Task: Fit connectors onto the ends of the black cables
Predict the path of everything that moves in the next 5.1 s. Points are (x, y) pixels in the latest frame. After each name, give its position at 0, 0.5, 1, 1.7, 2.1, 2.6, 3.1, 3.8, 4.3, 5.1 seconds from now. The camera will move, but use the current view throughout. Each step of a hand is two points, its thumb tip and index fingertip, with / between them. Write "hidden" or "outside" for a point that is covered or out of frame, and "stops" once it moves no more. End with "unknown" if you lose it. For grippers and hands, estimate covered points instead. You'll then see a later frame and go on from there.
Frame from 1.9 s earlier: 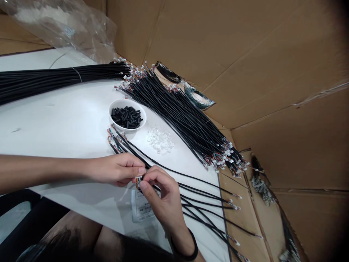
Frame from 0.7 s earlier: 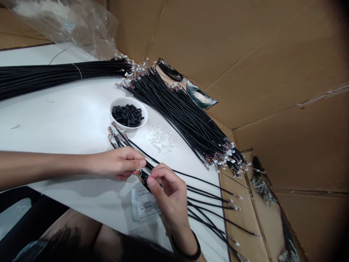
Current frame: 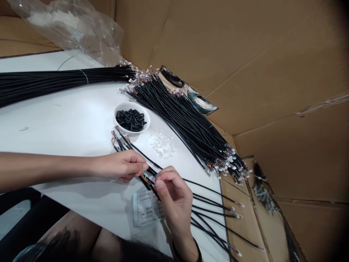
black cable with white connector: (196, 215) (195, 214) (194, 216) (191, 214) (191, 215) (190, 214) (190, 215) (187, 213) stops
left hand: (158, 165)/(134, 173) (158, 164)/(136, 175) (157, 167)/(138, 177) (156, 169)/(137, 179) (153, 171)/(134, 179) (153, 171)/(134, 179) (155, 176)/(134, 182) (155, 177)/(132, 181) (151, 180)/(132, 183) (146, 179)/(130, 182)
right hand: (158, 179)/(156, 183) (141, 190)/(146, 186) (145, 183)/(145, 183) (143, 183)/(139, 182) (139, 187)/(139, 189) (145, 183)/(147, 190) (144, 182)/(146, 189) (147, 184)/(143, 189) (148, 186)/(139, 191) (144, 187)/(136, 190)

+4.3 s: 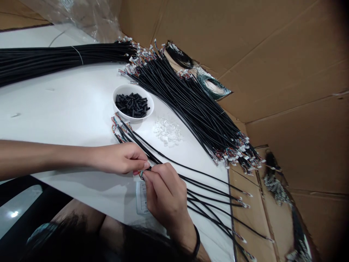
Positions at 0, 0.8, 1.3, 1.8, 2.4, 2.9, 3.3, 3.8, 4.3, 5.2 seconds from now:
left hand: (155, 170)/(135, 173) (149, 169)/(132, 172) (157, 166)/(136, 171) (159, 165)/(137, 172) (151, 162)/(138, 174) (154, 163)/(138, 173) (147, 171)/(138, 174) stops
right hand: (152, 176)/(142, 181) (147, 177)/(139, 180) (151, 174)/(145, 172) (152, 170)/(146, 174) (151, 169)/(146, 172) (152, 170)/(146, 170) (154, 171)/(150, 171) (155, 171)/(150, 171) (154, 172)/(149, 172) (155, 169)/(151, 170)

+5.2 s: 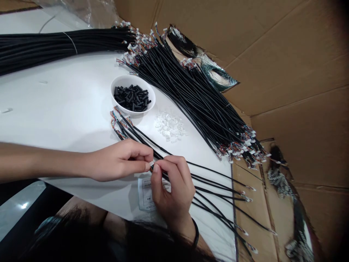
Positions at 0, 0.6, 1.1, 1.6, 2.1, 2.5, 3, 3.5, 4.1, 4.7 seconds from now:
black cable with white connector: (200, 202) (200, 204) (199, 204) (200, 204) (200, 205) (203, 207) (205, 209) (199, 205) (198, 204) (203, 206)
left hand: (151, 167)/(141, 173) (152, 167)/(141, 173) (147, 164)/(141, 174) (151, 165)/(145, 173) (150, 165)/(146, 173) (156, 170)/(144, 174) (154, 172)/(145, 176) (148, 175)/(138, 175) (148, 170)/(139, 175) (156, 166)/(146, 177)
right hand: (158, 166)/(153, 167) (156, 166)/(153, 170) (153, 165)/(151, 168) (157, 166)/(154, 167) (155, 165)/(154, 167) (156, 167)/(155, 169) (154, 170)/(153, 176) (151, 171)/(151, 181) (151, 169)/(150, 177) (154, 170)/(152, 178)

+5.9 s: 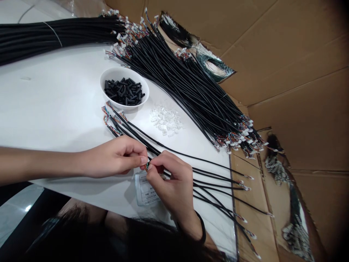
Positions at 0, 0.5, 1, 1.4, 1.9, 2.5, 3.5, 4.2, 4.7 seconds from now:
black cable with white connector: (198, 196) (197, 196) (196, 196) (195, 195) (198, 197) (223, 203) (227, 201) (229, 200) (231, 196)
left hand: (149, 162)/(138, 172) (147, 161)/(140, 172) (147, 164)/(136, 168) (144, 163)/(134, 169) (151, 164)/(138, 171) (152, 155)/(138, 159) (145, 134)/(142, 138) (149, 139)/(141, 145) (153, 139)/(143, 145)
right hand: (152, 164)/(149, 174) (152, 164)/(149, 173) (151, 164)/(149, 174) (149, 162)/(147, 172) (149, 163)/(148, 170) (148, 153)/(146, 159) (143, 137)/(145, 144) (146, 141)/(145, 141) (147, 141)/(146, 143)

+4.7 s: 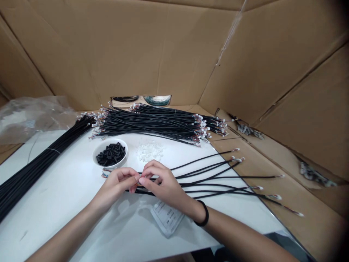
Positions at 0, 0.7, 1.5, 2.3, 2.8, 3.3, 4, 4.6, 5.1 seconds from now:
black cable with white connector: (207, 180) (202, 178) (200, 178) (201, 178) (201, 179) (202, 178) (203, 179) stops
left hand: (142, 176)/(140, 183) (144, 182)/(140, 190) (145, 185)/(140, 192) (147, 187)/(140, 193) (145, 185)/(139, 194) (142, 180)/(140, 188) (140, 178)/(142, 187) (143, 182)/(139, 192) (143, 184)/(140, 192)
right hand: (139, 179)/(141, 181) (135, 191)/(143, 189) (135, 193)/(147, 194) (135, 194)/(148, 195) (134, 194)/(149, 195) (141, 190)/(144, 189) (145, 189)/(148, 190) (143, 189)/(147, 191) (141, 189)/(145, 191)

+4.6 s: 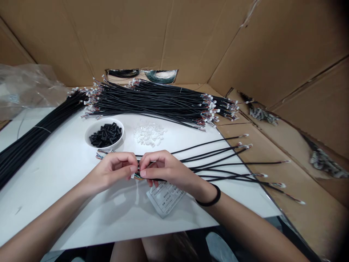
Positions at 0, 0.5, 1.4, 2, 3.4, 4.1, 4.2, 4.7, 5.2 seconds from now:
left hand: (138, 166)/(135, 176) (139, 169)/(135, 176) (138, 171)/(135, 177) (135, 166)/(135, 178) (136, 167)/(134, 173) (137, 168)/(134, 177) (138, 169)/(134, 177) (137, 166)/(134, 176) (135, 160)/(136, 166)
right hand: (138, 175)/(143, 176) (136, 174)/(141, 176) (139, 178)/(143, 180) (137, 174)/(144, 181) (140, 165)/(143, 177) (137, 173)/(141, 179) (137, 174)/(140, 180) (136, 182)/(140, 178) (138, 166)/(142, 168)

